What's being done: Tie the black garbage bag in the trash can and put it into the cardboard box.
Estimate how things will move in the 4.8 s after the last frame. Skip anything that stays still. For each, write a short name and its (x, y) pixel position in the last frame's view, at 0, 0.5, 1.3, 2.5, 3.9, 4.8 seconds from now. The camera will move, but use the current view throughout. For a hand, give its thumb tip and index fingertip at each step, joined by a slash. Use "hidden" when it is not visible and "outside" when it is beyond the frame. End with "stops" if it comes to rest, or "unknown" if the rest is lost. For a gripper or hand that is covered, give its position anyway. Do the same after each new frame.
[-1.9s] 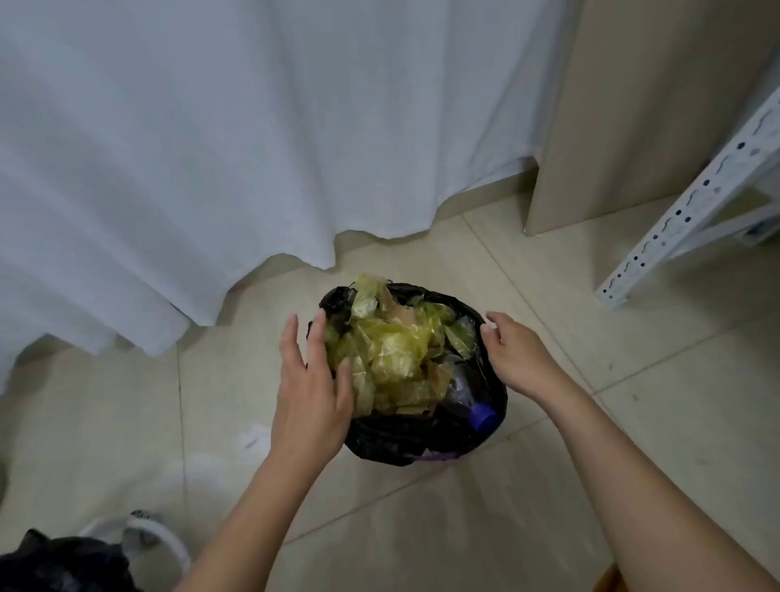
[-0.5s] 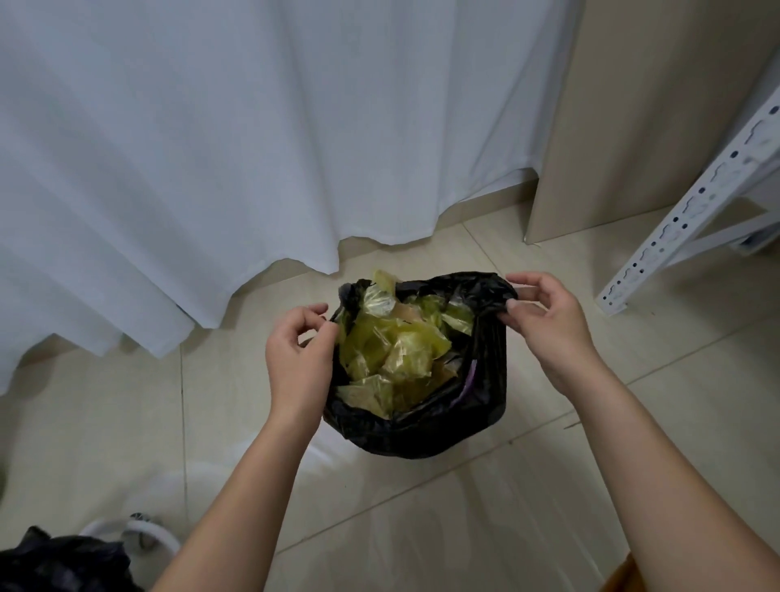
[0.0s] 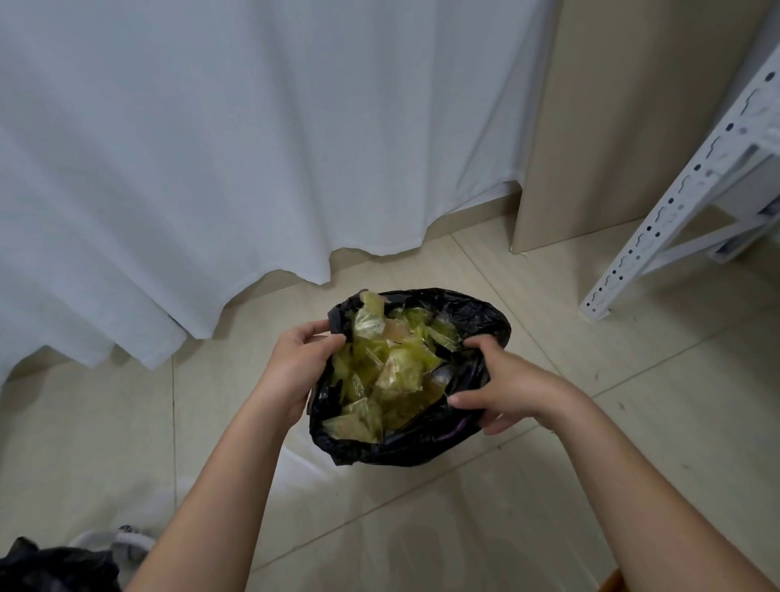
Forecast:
full black garbage bag with purple drawstring: (408, 378) (400, 394) (392, 386) (398, 393) (390, 401) (389, 397)
left hand: (341, 340)/(346, 329) (310, 330)/(311, 353) (279, 302)/(283, 308) (400, 280)/(419, 281) (378, 329)/(381, 314) (360, 309)/(355, 312)
right hand: (451, 402)/(462, 342) (459, 344)/(475, 305) (482, 283)/(472, 286) (419, 253)/(408, 233) (400, 286)/(376, 276) (405, 293)/(403, 303)

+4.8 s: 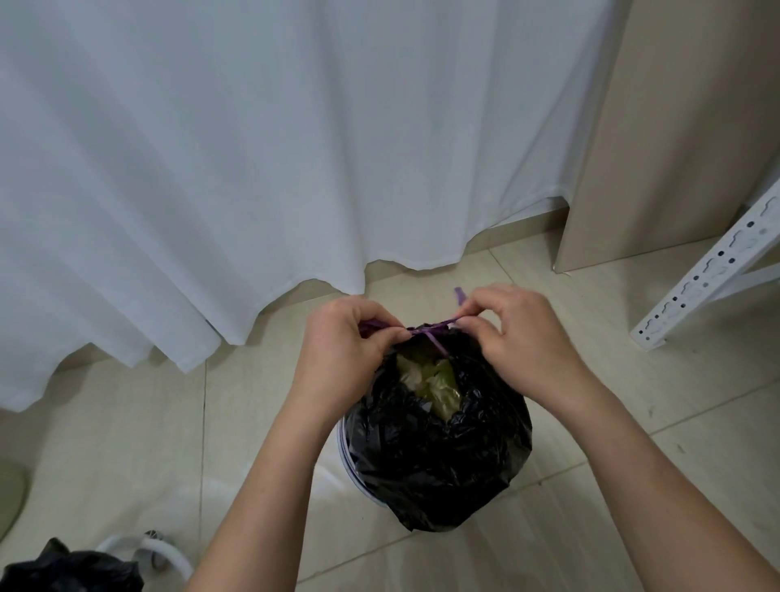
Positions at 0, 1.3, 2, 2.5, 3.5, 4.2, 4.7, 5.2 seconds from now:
full black garbage bag with purple drawstring: (436, 430) (450, 429) (462, 429) (458, 428) (455, 430) (453, 432) (453, 430) (456, 426)
left hand: (407, 330)/(403, 334) (411, 328)/(414, 340) (458, 338)/(460, 349) (443, 333)/(443, 332) (425, 345)/(439, 330) (430, 348)/(428, 321) (429, 345)/(427, 334) (442, 347)/(447, 345)
right hand: (456, 316)/(454, 327) (484, 300)/(488, 319) (466, 310)/(454, 291) (453, 335)/(455, 334) (441, 337)/(429, 330) (445, 346)/(436, 325) (447, 341)/(433, 337) (452, 338)/(460, 326)

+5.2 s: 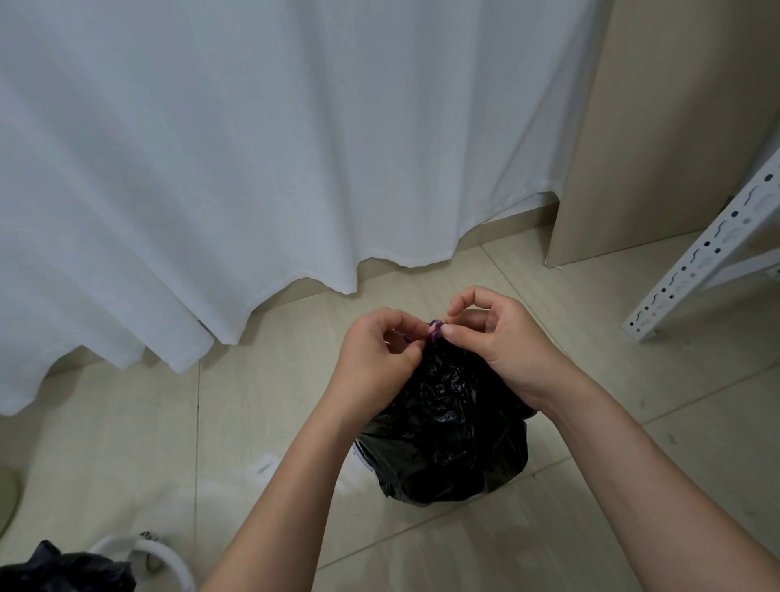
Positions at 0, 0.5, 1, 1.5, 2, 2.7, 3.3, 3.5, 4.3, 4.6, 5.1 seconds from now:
full black garbage bag with purple drawstring: (444, 417) (443, 417) (441, 422) (446, 419) (447, 418) (429, 392) (418, 353) (425, 346) (435, 338) (444, 339) (465, 332)
left hand: (429, 340)/(434, 338) (435, 337)/(438, 337) (433, 339)/(431, 340) (403, 370)/(398, 375) (403, 440)/(367, 350) (396, 413)/(372, 373) (377, 376)/(356, 342) (377, 368)/(358, 332) (410, 359)/(384, 348) (432, 368)/(395, 351) (378, 325)/(394, 341)
right hand: (439, 331)/(446, 318) (431, 335)/(427, 332) (427, 340)/(427, 337) (473, 340)/(472, 336) (499, 426)/(524, 336) (464, 401)/(492, 347) (463, 339)/(476, 310) (474, 326)/(481, 296) (467, 356)/(498, 274) (469, 342)/(490, 301) (504, 325)/(518, 289)

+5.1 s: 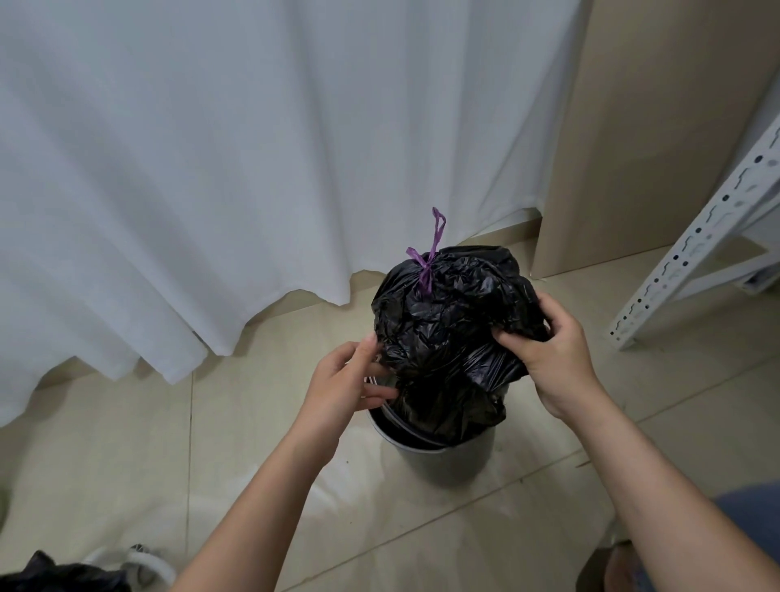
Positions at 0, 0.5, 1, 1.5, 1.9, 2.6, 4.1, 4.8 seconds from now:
full black garbage bag with purple drawstring: (453, 339) (458, 340) (461, 341) (475, 334) (466, 337) (546, 266) (301, 391) hidden
left hand: (372, 333)/(386, 348) (371, 369)/(384, 378) (358, 406)/(393, 393) (373, 432)/(400, 384) (404, 408)/(391, 395) (363, 422)/(354, 406) (256, 378)/(245, 368) unknown
right hand: (489, 332)/(501, 299) (502, 324)/(517, 298) (508, 326)/(522, 300) (525, 318)/(541, 289) (514, 323)/(530, 296) (630, 271)/(643, 240) (341, 350)/(329, 341) unknown

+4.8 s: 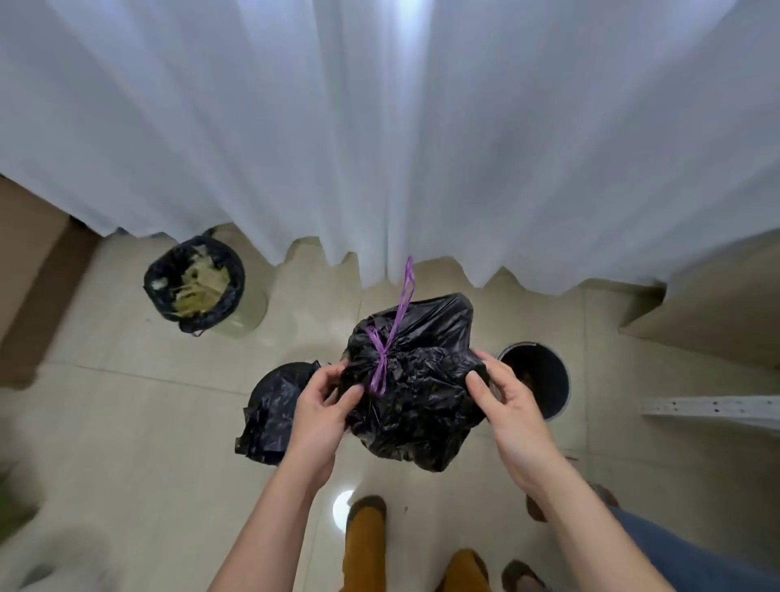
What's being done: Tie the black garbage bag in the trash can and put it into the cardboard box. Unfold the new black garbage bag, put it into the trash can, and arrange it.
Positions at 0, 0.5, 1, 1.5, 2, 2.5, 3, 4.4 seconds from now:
full black garbage bag with purple drawstring: (412, 381) (224, 395) outside outside outside outside outside outside
left hand: (358, 386)/(356, 371) outside outside outside outside outside outside outside
right hand: (463, 373)/(453, 357) (18, 422)/(81, 312) outside outside outside outside outside outside

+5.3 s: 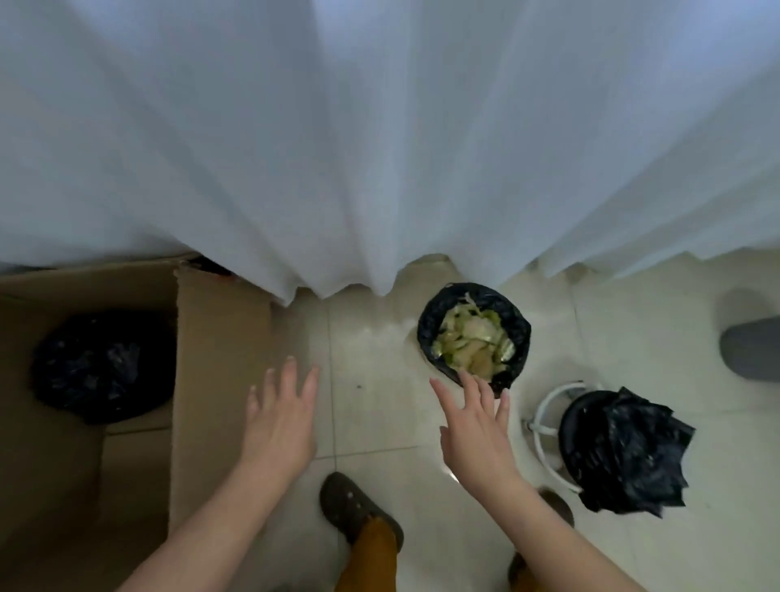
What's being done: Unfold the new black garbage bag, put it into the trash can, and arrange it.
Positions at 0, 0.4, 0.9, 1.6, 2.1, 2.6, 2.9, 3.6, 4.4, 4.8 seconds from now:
new folded black garbage bag: (634, 449) (634, 449) (634, 449) (703, 476) outside outside outside outside outside outside
left hand: (301, 424)/(313, 355) (565, 451)/(578, 400) (633, 480)/(661, 445) (718, 489)/(750, 452) outside outside outside outside outside outside
right hand: (451, 423)/(437, 370) (691, 492)/(693, 440) (683, 511)/(687, 475) (763, 521)/(749, 492) outside outside outside outside outside outside

